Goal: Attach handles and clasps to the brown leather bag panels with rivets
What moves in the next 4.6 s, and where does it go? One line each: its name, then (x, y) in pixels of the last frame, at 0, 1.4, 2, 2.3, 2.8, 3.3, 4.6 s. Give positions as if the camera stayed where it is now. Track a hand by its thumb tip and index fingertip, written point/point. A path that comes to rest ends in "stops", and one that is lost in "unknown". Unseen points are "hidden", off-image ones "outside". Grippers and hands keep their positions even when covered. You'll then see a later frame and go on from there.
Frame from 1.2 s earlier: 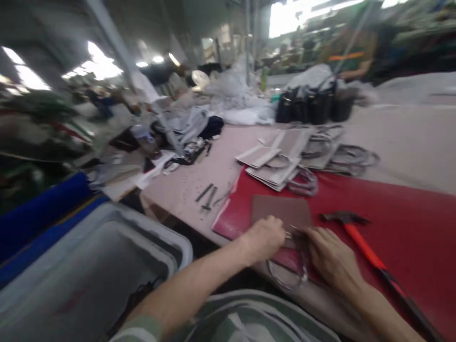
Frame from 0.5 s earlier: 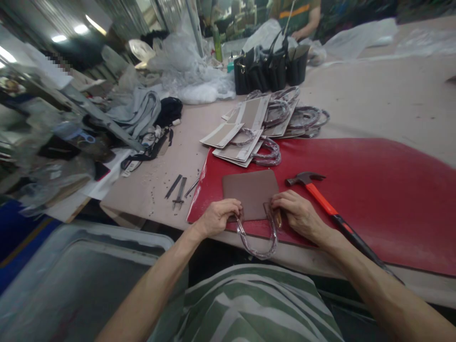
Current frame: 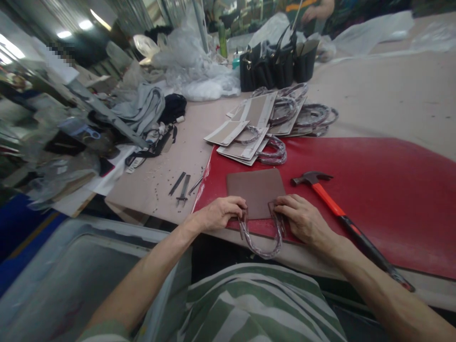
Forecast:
flat steel chisel punch: (177, 183) (177, 183) (176, 179) (190, 178) (241, 195) (243, 199) (247, 204)
left hand: (234, 212)/(242, 221) (191, 186)/(196, 185) (179, 184)/(175, 184) (195, 180)/(189, 176) (243, 199)/(244, 193) (247, 203)/(249, 196) (250, 205)/(254, 200)
right hand: (288, 212)/(271, 212) (277, 215)/(272, 199) (273, 212)/(272, 200) stops

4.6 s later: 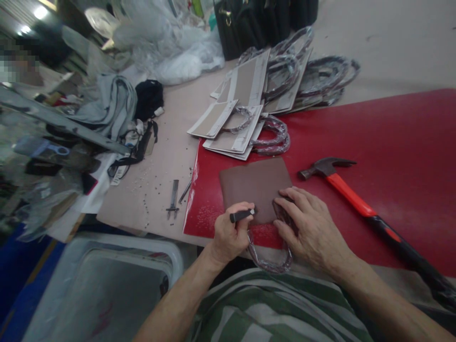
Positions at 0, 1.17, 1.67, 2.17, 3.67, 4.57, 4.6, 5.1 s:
claw hammer with orange and black handle: (367, 211) (368, 227) (341, 255) (387, 235) (351, 207) stops
flat steel chisel punch: (243, 215) (247, 206) (248, 207) (252, 207) (249, 208) (249, 202) (249, 202) (254, 205)
left hand: (247, 215)/(250, 210) (251, 210)/(256, 207) (253, 210)/(259, 206) (254, 210)/(258, 207) (254, 211)/(259, 208) (254, 205)/(259, 204) (254, 206)/(259, 204) (258, 208)/(263, 205)
right hand: (277, 218)/(274, 202) (348, 223)/(360, 224) (343, 268)/(364, 271) (349, 239)/(372, 253) (277, 213)/(275, 198) stops

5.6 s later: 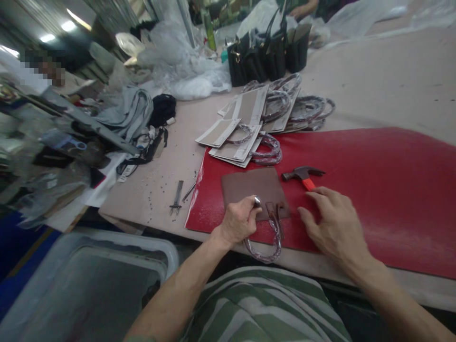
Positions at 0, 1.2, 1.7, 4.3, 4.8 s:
claw hammer with orange and black handle: (321, 201) (340, 226) (325, 203) (335, 212) (335, 212)
flat steel chisel punch: (256, 202) (257, 203) (256, 201) hidden (182, 175)
right hand: (303, 207)/(305, 195) (327, 237)/(348, 250) (313, 206)/(310, 201) (276, 214)/(274, 201) (271, 208)/(270, 196)

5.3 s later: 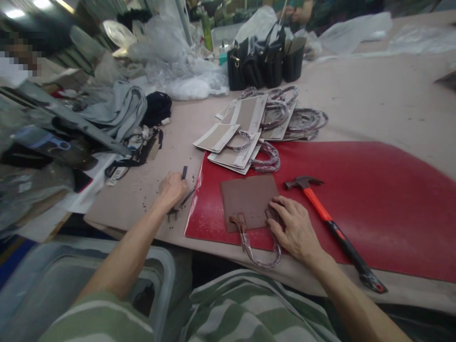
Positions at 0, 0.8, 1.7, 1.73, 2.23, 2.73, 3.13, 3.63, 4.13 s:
claw hammer with orange and black handle: (326, 218) (326, 218) (326, 218) (326, 218) (326, 218) (326, 218) (326, 217) (334, 211) (344, 226)
thin round hole punch: (187, 199) (188, 195) (189, 190) (198, 192) (244, 202) (247, 205) (251, 207) (252, 207) (254, 206)
left hand: (185, 181)/(183, 181) (179, 201)/(181, 201) (190, 189)/(187, 188) (197, 190)/(193, 188) (245, 202)/(245, 202) (246, 206)/(248, 206) (250, 210)/(254, 211) stops
right hand: (271, 217)/(268, 205) (267, 214)/(267, 203) (268, 215)/(267, 203) (268, 215)/(267, 203) (267, 215)/(267, 204) (267, 214)/(267, 204) (312, 212)/(315, 205) (327, 212)/(328, 227) (327, 231)/(334, 246)

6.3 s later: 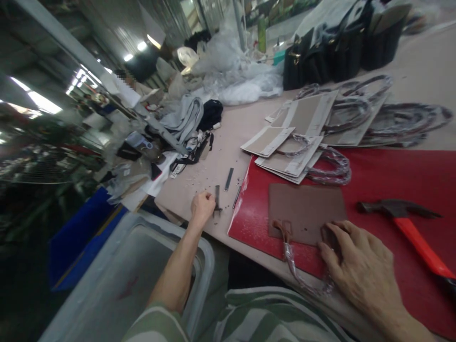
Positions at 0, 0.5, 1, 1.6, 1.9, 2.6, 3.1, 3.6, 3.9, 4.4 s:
claw hammer with orange and black handle: (438, 264) (438, 264) (438, 264) (438, 264) (438, 264) (438, 264) (438, 264) (438, 264) (438, 264) (448, 279)
flat steel chisel punch: (229, 179) (229, 179) (227, 177) (279, 213) (290, 217) (292, 218) (297, 220) (310, 218) (305, 216) (301, 213)
left hand: (214, 196)/(214, 199) (226, 186)/(223, 186) (231, 181)/(228, 184) (290, 212)/(277, 207) (300, 215)/(294, 215) (298, 223)/(296, 218) (303, 226)/(303, 222) (308, 225)/(310, 223) (307, 223)/(309, 219) (307, 223)/(306, 219)
right hand: (324, 239)/(327, 226) (324, 239)/(327, 226) (325, 242)/(326, 228) (324, 243)/(326, 228) (325, 243)/(326, 229) (325, 244)/(325, 230) (326, 244)/(325, 231) (325, 243)/(326, 231) (354, 246)/(357, 234) (430, 276)/(435, 264)

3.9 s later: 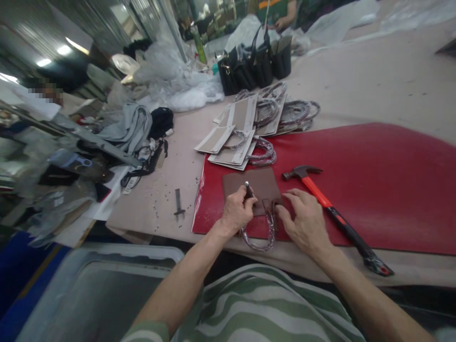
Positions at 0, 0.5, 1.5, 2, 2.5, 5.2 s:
claw hammer with orange and black handle: (327, 204) (330, 206) (329, 204) (322, 203) (341, 200) (330, 204)
flat steel chisel punch: (249, 192) (246, 190) (247, 199) (254, 197) (256, 194) (212, 189)
right hand: (282, 203)/(284, 195) (323, 208)/(325, 200) (324, 205)/(328, 204) (310, 195)/(320, 208) (308, 203)/(321, 218) (272, 201)/(273, 192)

